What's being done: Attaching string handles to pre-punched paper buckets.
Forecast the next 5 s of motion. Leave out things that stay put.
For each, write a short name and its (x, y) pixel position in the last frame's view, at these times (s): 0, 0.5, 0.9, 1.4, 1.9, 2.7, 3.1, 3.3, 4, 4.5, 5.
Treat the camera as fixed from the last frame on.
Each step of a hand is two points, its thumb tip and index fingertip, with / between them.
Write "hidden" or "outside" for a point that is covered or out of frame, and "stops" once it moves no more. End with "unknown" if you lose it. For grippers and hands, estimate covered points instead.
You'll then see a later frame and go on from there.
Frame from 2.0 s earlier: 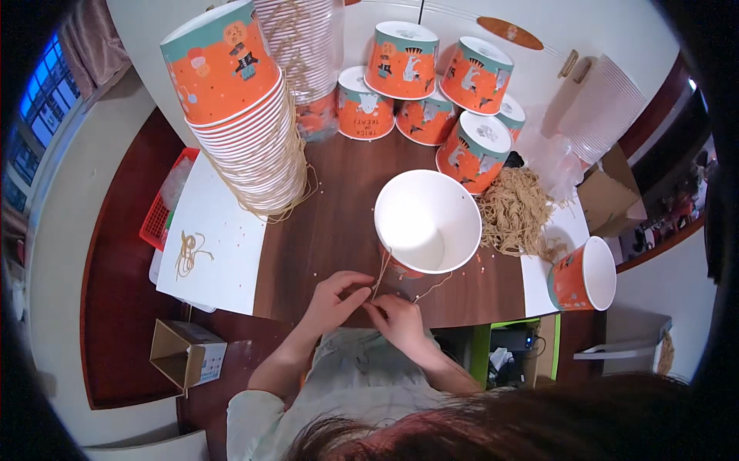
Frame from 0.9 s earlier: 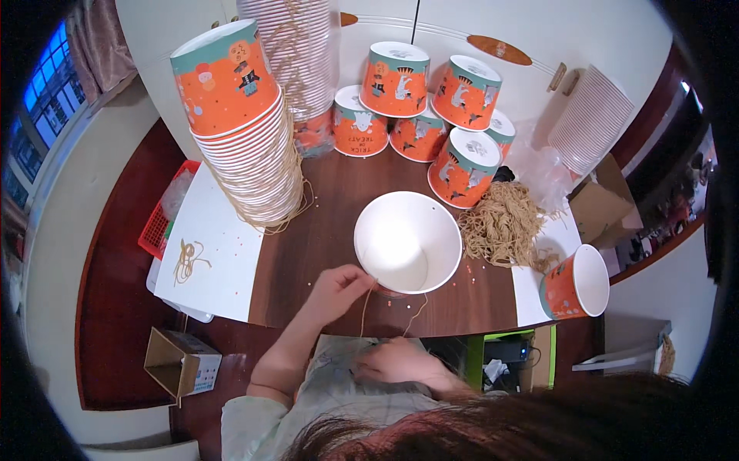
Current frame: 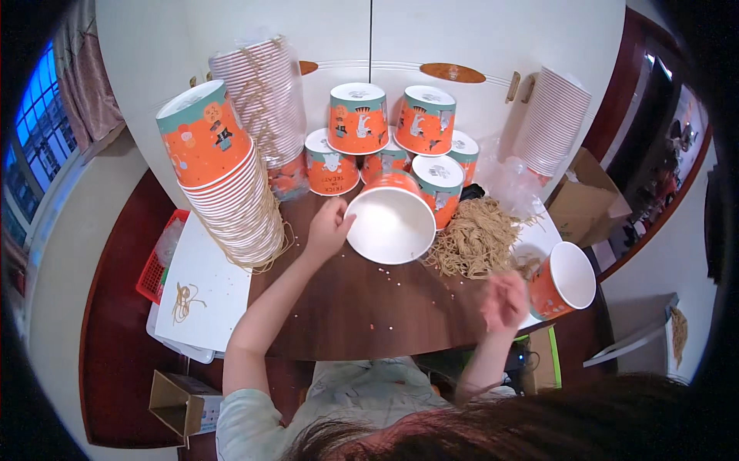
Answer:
orange Halloween paper bucket: (391, 219) (372, 225) (372, 225) (372, 225) (373, 226) (388, 243) (389, 244) (388, 244) (386, 238) (380, 232) (357, 213)
tan twine string: (448, 282) (368, 261) (371, 258) (347, 258) (333, 256) (350, 271) (347, 269) (345, 268) (341, 265) (341, 273) (341, 257)
left hand: (351, 217)/(344, 213) (337, 254)/(329, 250) (367, 280)/(368, 280) (339, 267)/(335, 264) (330, 259)/(325, 254) (347, 269)/(346, 268) (348, 272)/(347, 265) (343, 272)/(343, 259) (336, 265)/(339, 259) (340, 270)/(341, 266) (323, 271)/(322, 272)
right hand: (514, 293)/(498, 279) (371, 240)/(361, 231) (381, 241)/(374, 225) (362, 256)/(361, 244) (338, 259)/(338, 255) (352, 255)/(354, 252) (347, 255)/(352, 254) (347, 256)/(350, 254) (346, 262)/(351, 259) (347, 270)/(350, 262) (359, 260)/(356, 250)

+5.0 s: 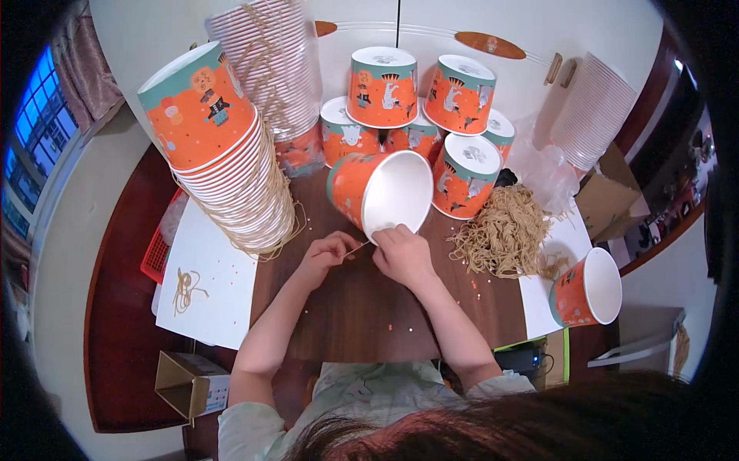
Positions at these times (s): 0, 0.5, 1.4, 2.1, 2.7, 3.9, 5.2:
orange Halloween paper bucket: (381, 195) (426, 189) (421, 208) stops
tan twine string: (361, 245) (374, 226) (400, 206) (397, 218) (394, 221) (390, 220) (388, 212)
left hand: (340, 261)/(338, 261) (300, 238)/(304, 241) (392, 218)/(391, 215) (383, 211)/(383, 208) (384, 218)/(380, 215) (377, 213)/(380, 206) (377, 205)/(381, 208)
right hand: (381, 250)/(379, 238) (405, 228)/(414, 224) (413, 211)/(408, 203) (409, 221)/(410, 216) (394, 218)/(397, 212) (393, 215)/(400, 207) (389, 218)/(391, 205)

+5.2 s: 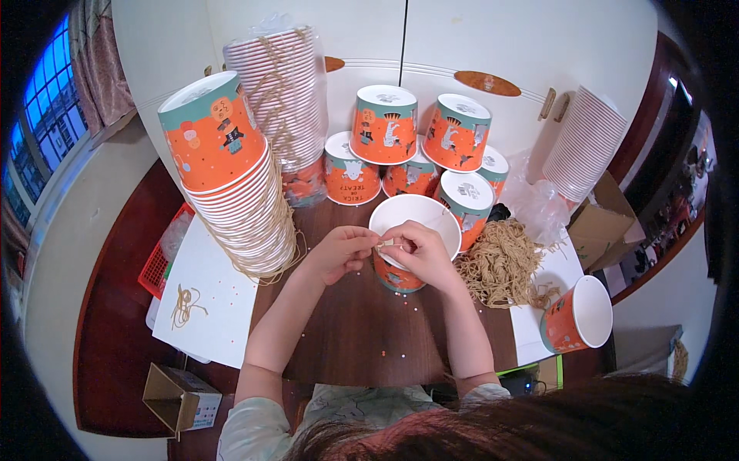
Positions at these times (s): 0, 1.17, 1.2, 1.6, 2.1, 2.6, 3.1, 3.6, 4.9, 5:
tan twine string: (385, 244) (385, 242) (385, 242) (383, 243) (389, 239) (393, 243) (401, 269) (360, 280) stops
left hand: (374, 237)/(378, 240) (364, 230)/(364, 230) (364, 231)/(364, 231) (371, 237)/(368, 238) (386, 246)/(383, 236) (382, 256)/(377, 251) (373, 267)/(370, 256) (362, 262)/(355, 270) (368, 264)/(369, 266) (369, 263)/(370, 267)
right hand: (385, 250)/(387, 238) (394, 240)/(395, 239) (395, 239)/(396, 239) (393, 241)/(395, 241) (393, 237)/(391, 239) (408, 228)/(415, 213) (418, 259)/(416, 247) (356, 318)/(356, 308) (368, 306)/(361, 301) (369, 308)/(361, 303)

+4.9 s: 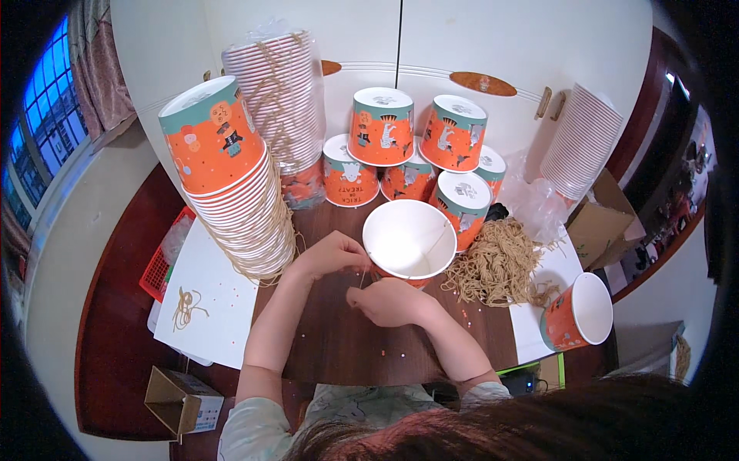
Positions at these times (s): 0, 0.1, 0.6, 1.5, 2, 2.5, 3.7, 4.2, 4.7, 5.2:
orange Halloween paper bucket: (409, 243) (411, 243) (413, 245) (179, 54) (202, 122) (204, 133) stops
tan twine string: (363, 280) (363, 280) (366, 278) (198, 156) (270, 189) (271, 193) hidden hidden hidden hidden
orange Halloween paper bucket: (382, 127) (382, 127) (382, 127) (382, 127) (382, 127) (382, 127) (385, 204) (409, 177) (396, 184) (396, 210)
left hand: (367, 264)/(369, 266) (368, 264)/(369, 267) (373, 240)/(367, 247) (152, 118)/(148, 115) (182, 163)/(170, 150) (229, 167)/(172, 141) (318, 201)/(308, 172) (346, 231)/(347, 214) (355, 237)/(355, 226) (321, 218)/(336, 208)
right hand: (368, 306)/(360, 301) (368, 308)/(361, 303) (368, 308)/(360, 305) (238, 198)/(233, 187) (272, 237)/(265, 227) (279, 245)/(265, 233) (449, 210)/(454, 201) (466, 207)/(473, 199) (457, 213)/(462, 208) (457, 208)/(459, 204)

